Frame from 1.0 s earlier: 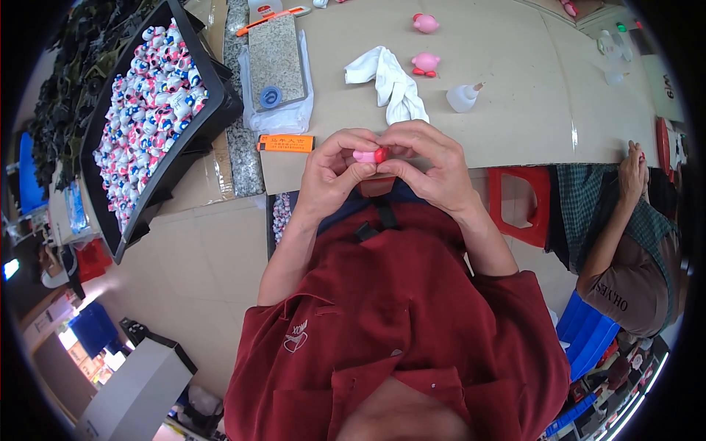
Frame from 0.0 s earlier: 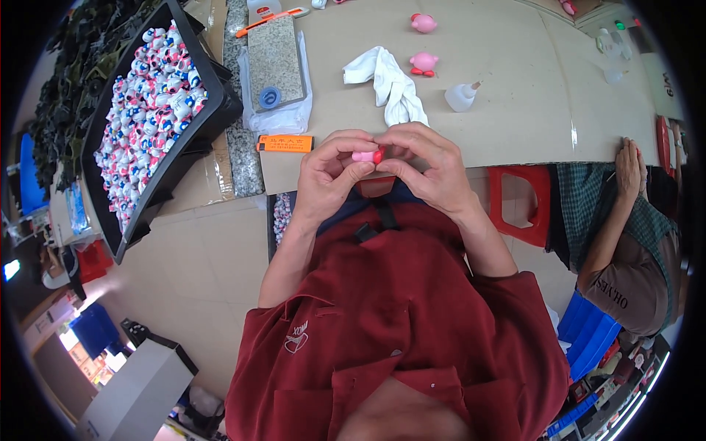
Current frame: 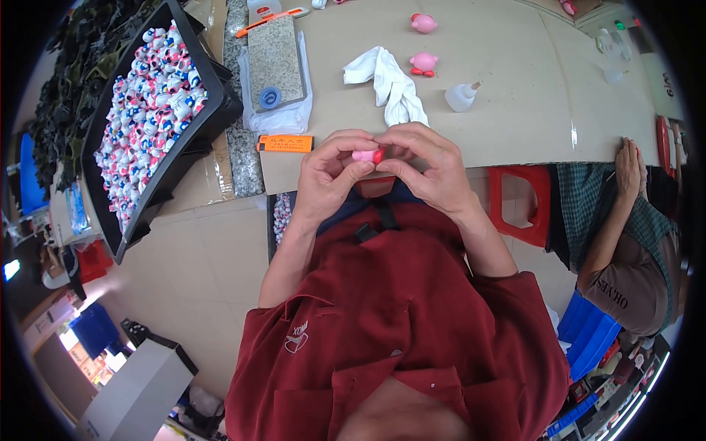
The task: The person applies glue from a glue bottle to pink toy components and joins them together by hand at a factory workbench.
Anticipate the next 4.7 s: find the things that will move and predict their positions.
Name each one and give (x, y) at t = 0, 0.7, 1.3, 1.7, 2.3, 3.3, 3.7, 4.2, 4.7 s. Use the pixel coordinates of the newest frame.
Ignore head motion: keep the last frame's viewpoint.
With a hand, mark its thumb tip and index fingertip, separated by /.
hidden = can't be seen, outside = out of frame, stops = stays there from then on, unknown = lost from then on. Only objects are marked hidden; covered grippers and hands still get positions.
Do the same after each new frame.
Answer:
translucent plastic glue bottle: (460, 97) (460, 97) (460, 97) (460, 97) (461, 96) (433, 164) stops
left hand: (369, 166)/(371, 145) (367, 156)/(363, 124) (369, 165)/(372, 130) (373, 174)/(370, 148) (376, 166)/(375, 143) stops
right hand: (384, 166)/(381, 139) (381, 176)/(380, 142) (384, 167)/(380, 135) (395, 151)/(391, 138) (446, 108)/(467, 83) (418, 177)/(424, 150) stops

